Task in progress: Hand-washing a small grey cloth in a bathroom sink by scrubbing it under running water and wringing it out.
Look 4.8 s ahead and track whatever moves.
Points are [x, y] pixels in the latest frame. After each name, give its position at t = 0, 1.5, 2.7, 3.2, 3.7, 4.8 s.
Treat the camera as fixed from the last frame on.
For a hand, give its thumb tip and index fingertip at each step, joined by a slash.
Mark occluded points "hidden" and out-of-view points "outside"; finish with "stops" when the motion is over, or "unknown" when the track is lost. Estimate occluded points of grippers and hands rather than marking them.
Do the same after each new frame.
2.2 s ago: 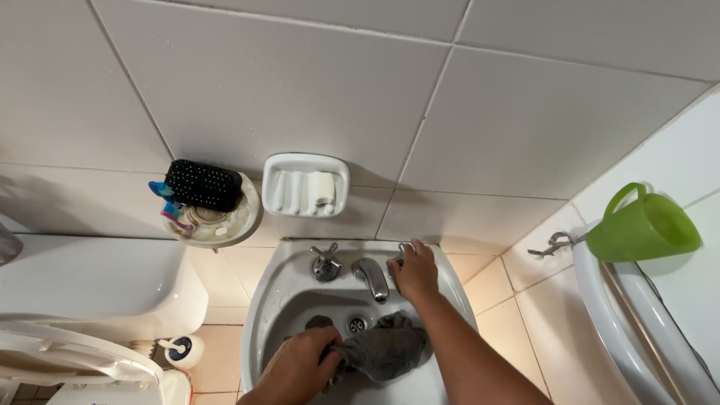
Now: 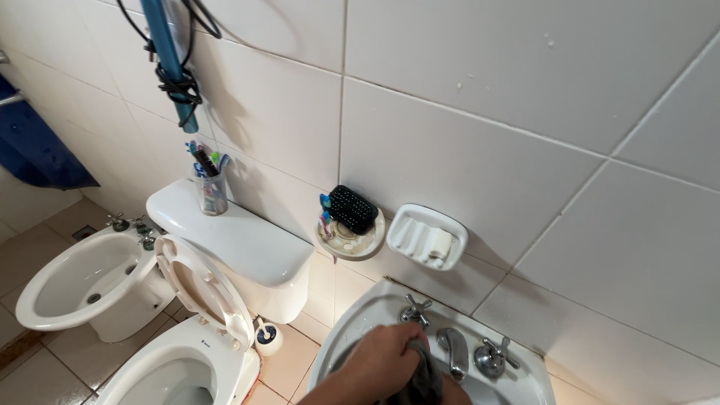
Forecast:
small grey cloth: [419, 377] outside [489, 383] [408, 376] [414, 365] [523, 389]
left hand: [410, 350]/[424, 350] [439, 403]/[456, 395] [419, 331]/[440, 319] [386, 333]/[403, 327] [388, 310]/[423, 297] [409, 325]/[438, 322]

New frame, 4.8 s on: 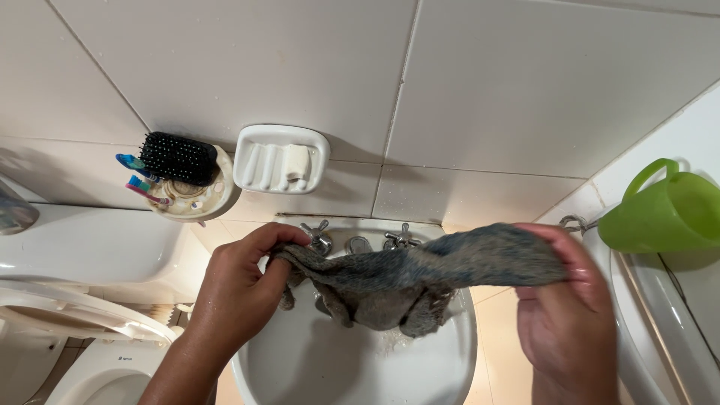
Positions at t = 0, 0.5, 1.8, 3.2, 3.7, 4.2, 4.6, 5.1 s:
small grey cloth: [399, 277] [437, 281] [395, 281] [353, 283] [366, 258] [404, 300] [410, 301] [383, 275]
left hand: [275, 265]/[307, 248] [345, 311]/[349, 316] [304, 261]/[319, 260] [278, 253]/[293, 234] [247, 220]/[255, 198] [353, 306]/[365, 303] [360, 304]/[364, 309] [310, 259]/[315, 258]
right hand: [530, 265]/[517, 231] [519, 280]/[516, 235] [506, 264]/[491, 242] [447, 262]/[433, 265] [521, 236]/[501, 225] [458, 275]/[449, 284] [463, 269]/[461, 282] [474, 244]/[477, 262]

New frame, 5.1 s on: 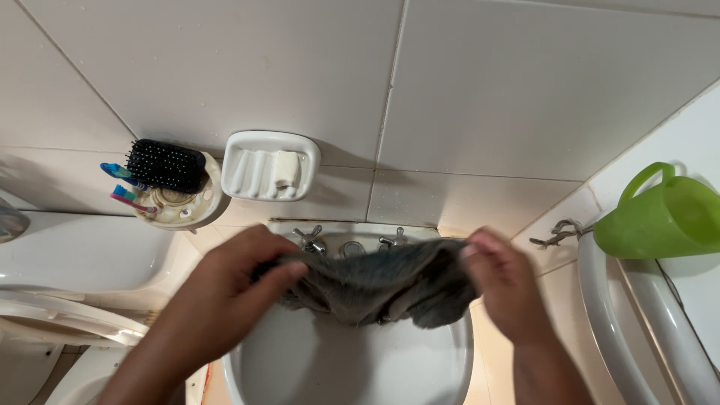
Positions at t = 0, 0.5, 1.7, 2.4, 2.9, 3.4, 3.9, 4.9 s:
small grey cloth: [374, 283] [349, 311] [335, 287] [305, 311] [334, 305] [375, 287] [439, 291] [365, 300]
left hand: [298, 268]/[303, 267] [321, 282]/[313, 296] [201, 232]/[232, 246] [263, 264]/[263, 295] [279, 263]/[271, 290] [239, 227]/[244, 250] [358, 321]/[349, 326] [291, 269]/[290, 288]
right hand: [467, 250]/[470, 268] [388, 284]/[397, 294] [457, 277]/[475, 283] [348, 320]/[344, 315] [419, 299]/[400, 296] [532, 267]/[520, 245] [528, 277]/[523, 249] [446, 273]/[427, 267]

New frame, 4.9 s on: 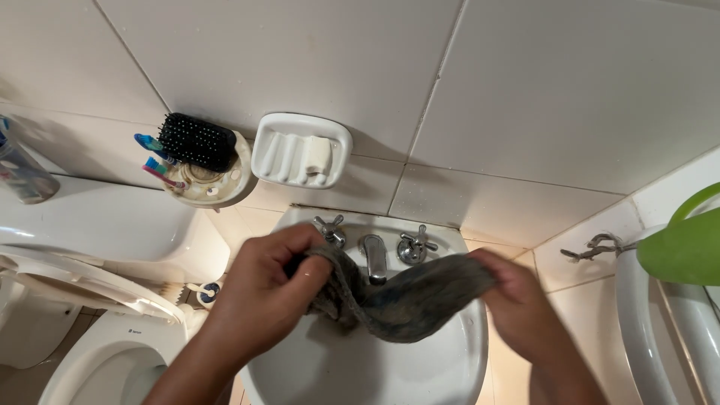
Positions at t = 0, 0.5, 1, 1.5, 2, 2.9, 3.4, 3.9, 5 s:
small grey cloth: [388, 298] [349, 299] [325, 303] [408, 309] [419, 309] [360, 307] [431, 309] [345, 305] [401, 325]
left hand: [319, 260]/[316, 280] [297, 260]/[299, 277] [282, 265]/[276, 283] [348, 281]/[350, 279] [361, 274]/[367, 295] [342, 261]/[337, 262] [370, 288]/[374, 292] [321, 250]/[316, 267] [360, 298]/[365, 292]
right hand: [471, 277]/[452, 269] [445, 293]/[433, 282] [372, 303]/[358, 298] [460, 287]/[447, 294] [476, 282]/[464, 288] [402, 286]/[397, 307] [505, 283]/[460, 323] [372, 289]/[379, 312] [453, 290]/[436, 293]

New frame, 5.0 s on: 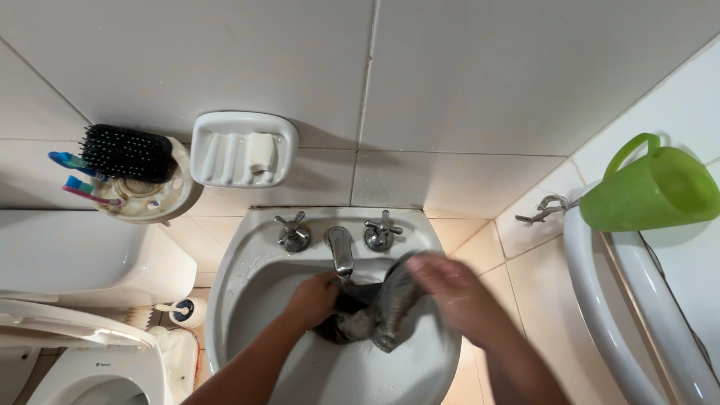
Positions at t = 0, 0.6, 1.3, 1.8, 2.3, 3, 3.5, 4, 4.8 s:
small grey cloth: [374, 309] [336, 323] [343, 307] [303, 287] [380, 287] [337, 312] [333, 310] [390, 296] [308, 302]
left hand: [332, 289]/[338, 283] [267, 295]/[279, 303] [287, 302]/[292, 307] [240, 259]/[261, 253] [320, 295]/[332, 283] [322, 285]/[319, 306] [312, 270]/[314, 286] [340, 283]/[340, 285] [308, 248]/[316, 245]
right hand: [415, 267]/[401, 273] [421, 281]/[417, 290] [394, 291]/[390, 299] [323, 320]/[337, 326] [428, 291]/[416, 298] [340, 292]/[347, 305] [361, 277]/[359, 282] [422, 271]/[409, 289] [335, 281]/[337, 298]

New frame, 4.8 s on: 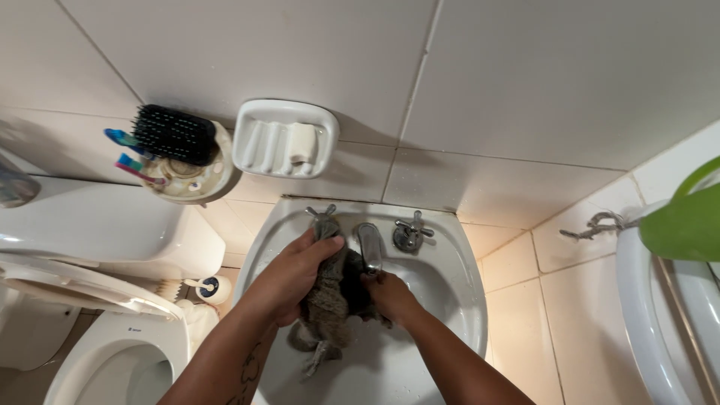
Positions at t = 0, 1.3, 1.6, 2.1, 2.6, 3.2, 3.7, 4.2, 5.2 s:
small grey cloth: [334, 292] [344, 299] [359, 284] [382, 296] [405, 289] [393, 277] [388, 306] [351, 304] [336, 340]
left hand: [340, 239]/[348, 237] [320, 284]/[292, 290] [322, 255]/[310, 269] [341, 307]/[339, 309] [391, 298]/[392, 294] [379, 306]/[377, 289] [392, 329]/[390, 303] [324, 270]/[339, 273] [394, 305]/[373, 313]
right hand: [361, 274]/[361, 291] [377, 319]/[386, 330] [448, 295]/[427, 289] [428, 305]/[417, 297] [390, 322]/[393, 267] [446, 262]/[452, 242] [395, 266]/[356, 287] [379, 284]/[358, 284] [330, 349]/[335, 346]

